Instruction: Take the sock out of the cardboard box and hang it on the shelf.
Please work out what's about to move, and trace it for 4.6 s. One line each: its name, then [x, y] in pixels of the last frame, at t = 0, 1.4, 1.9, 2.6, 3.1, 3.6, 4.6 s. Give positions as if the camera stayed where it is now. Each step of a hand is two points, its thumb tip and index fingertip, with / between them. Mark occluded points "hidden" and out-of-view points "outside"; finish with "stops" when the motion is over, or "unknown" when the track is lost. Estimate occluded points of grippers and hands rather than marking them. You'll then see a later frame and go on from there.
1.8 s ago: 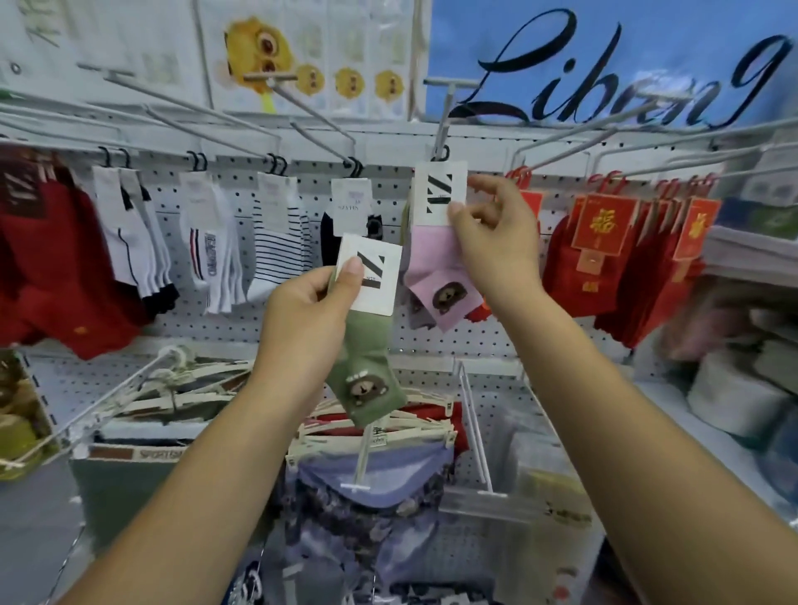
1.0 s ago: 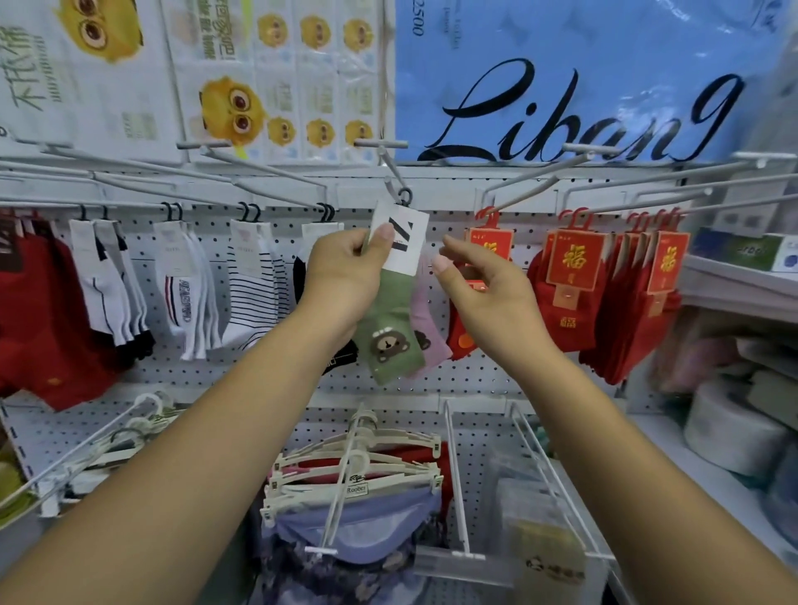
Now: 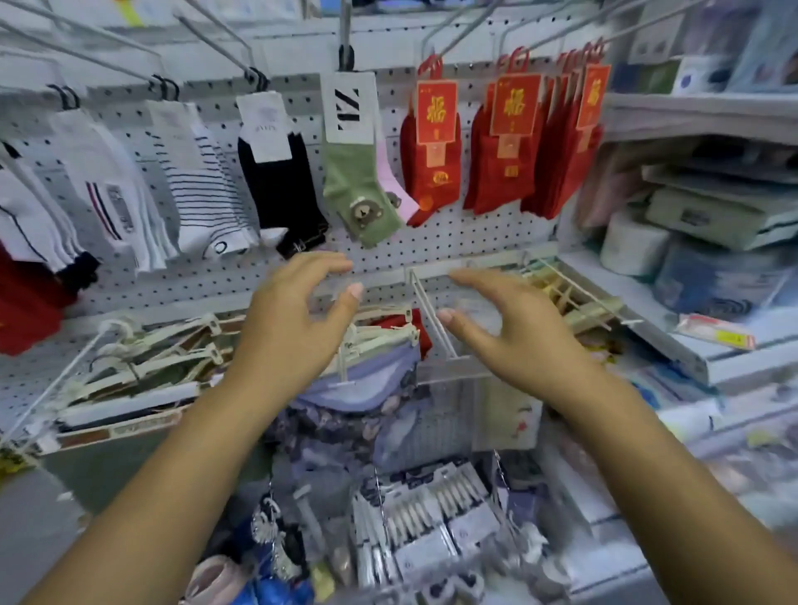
left hand: [355, 283]/[354, 265] outside outside outside outside outside outside
right hand: [441, 314]/[449, 275] outside outside outside outside outside outside

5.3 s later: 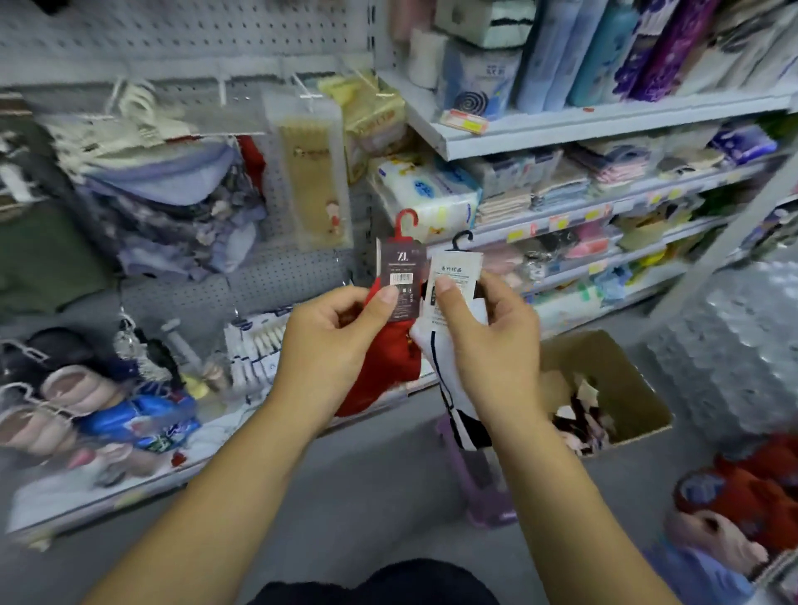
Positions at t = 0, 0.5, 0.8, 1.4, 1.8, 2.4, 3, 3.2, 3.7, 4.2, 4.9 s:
red socks with brown label: [387, 337] [82, 405] outside [68, 143] [115, 87] outside outside outside outside outside outside
white socks with black line: [451, 349] [118, 388] [44, 369] [139, 132] [196, 54] [54, 44] outside outside outside outside outside
left hand: [388, 289]/[398, 306] [44, 318]/[41, 336] outside [14, 11]/[28, 36] outside outside outside outside outside outside outside
right hand: [444, 282]/[437, 276] [50, 298]/[50, 289] outside [55, 21]/[110, 37] outside outside outside outside outside outside outside

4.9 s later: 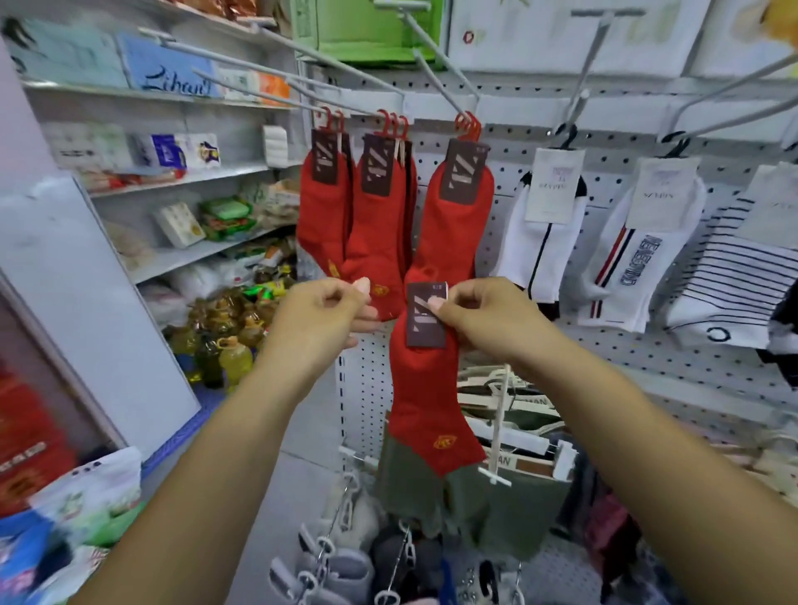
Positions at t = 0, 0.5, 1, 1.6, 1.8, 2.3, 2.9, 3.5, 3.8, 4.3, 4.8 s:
red socks with brown label: [428, 374] [358, 252] [374, 239] stops
left hand: [364, 277]/[372, 304] [319, 99]/[302, 93] [298, 78]/[307, 112] [403, 341]/[398, 292] [528, 590]/[514, 517] outside unknown
right hand: [432, 298]/[444, 324] [386, 144]/[391, 117] [375, 158]/[386, 114] [522, 367]/[533, 309] outside/[718, 579] unknown

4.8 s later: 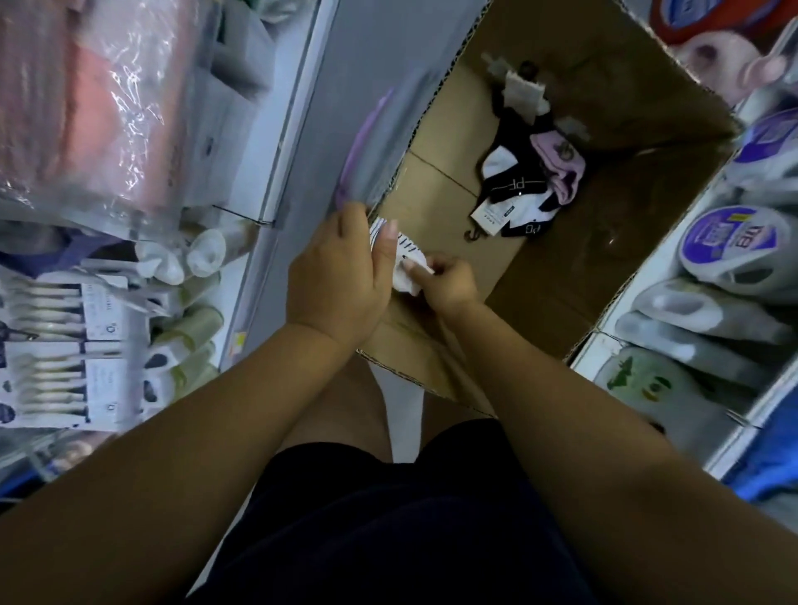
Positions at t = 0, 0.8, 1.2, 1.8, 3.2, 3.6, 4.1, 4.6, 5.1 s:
striped white socks: [401, 256] [466, 184] [510, 281] [559, 333] outside outside hidden hidden hidden
white socks with black line: [517, 213] [526, 219] [556, 233] [701, 305] outside outside hidden hidden hidden
left hand: [387, 219]/[365, 228] [391, 225]/[364, 227] [452, 249]/[401, 254] [583, 358]/[568, 286] outside unknown
right hand: [405, 260]/[411, 278] [487, 216]/[485, 224] [539, 306]/[513, 298] [721, 398]/[644, 362] outside unknown

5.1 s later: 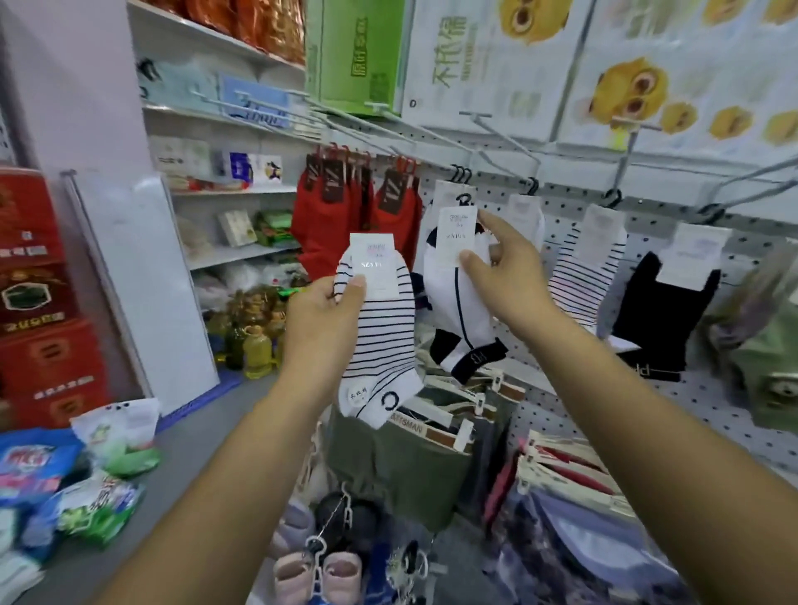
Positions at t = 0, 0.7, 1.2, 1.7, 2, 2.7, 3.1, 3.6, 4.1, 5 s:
striped white socks: [377, 331] [374, 288] [473, 313] [599, 288] [583, 280] [584, 281] [584, 281] hidden hidden hidden
white socks with black line: [459, 297] [442, 259] [430, 231] [430, 231] [430, 231] [430, 231] [430, 231] hidden hidden hidden
left hand: [357, 275]/[373, 288] [366, 239]/[374, 253] [472, 269]/[480, 278] [538, 191]/[513, 164] [539, 195]/[525, 171] [516, 269]/[503, 240] [463, 493]/[473, 453] outside unknown
right hand: [465, 250]/[478, 210] [444, 216]/[462, 183] [502, 254]/[513, 230] [631, 229]/[650, 197] [613, 216]/[628, 184] [608, 289]/[642, 255] [592, 564]/[621, 533] outside unknown

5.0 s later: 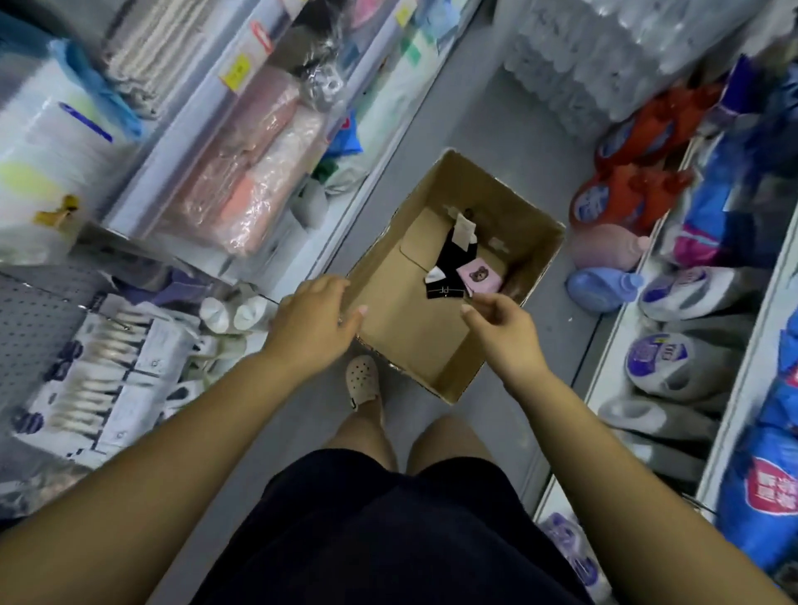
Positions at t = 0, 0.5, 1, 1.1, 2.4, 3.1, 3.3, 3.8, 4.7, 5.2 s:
black socks with white label: [451, 258] [451, 258] [451, 258] [451, 258] [394, 315] [412, 410] [354, 450] outside outside outside
pink bear socks: [480, 277] [476, 272] [457, 297] [453, 297] [422, 355] [482, 402] [425, 459] outside outside outside
left hand: [361, 308]/[344, 291] [376, 250]/[365, 266] [373, 249]/[363, 269] [372, 250]/[362, 269] [426, 282]/[424, 290] [475, 420]/[443, 389] [408, 492]/[378, 465] outside outside outside
right hand: [464, 306]/[471, 300] [454, 279]/[475, 270] [458, 286]/[469, 288] [455, 284]/[463, 288] [433, 329]/[432, 327] [532, 375]/[505, 394] [472, 443]/[459, 435] outside outside outside

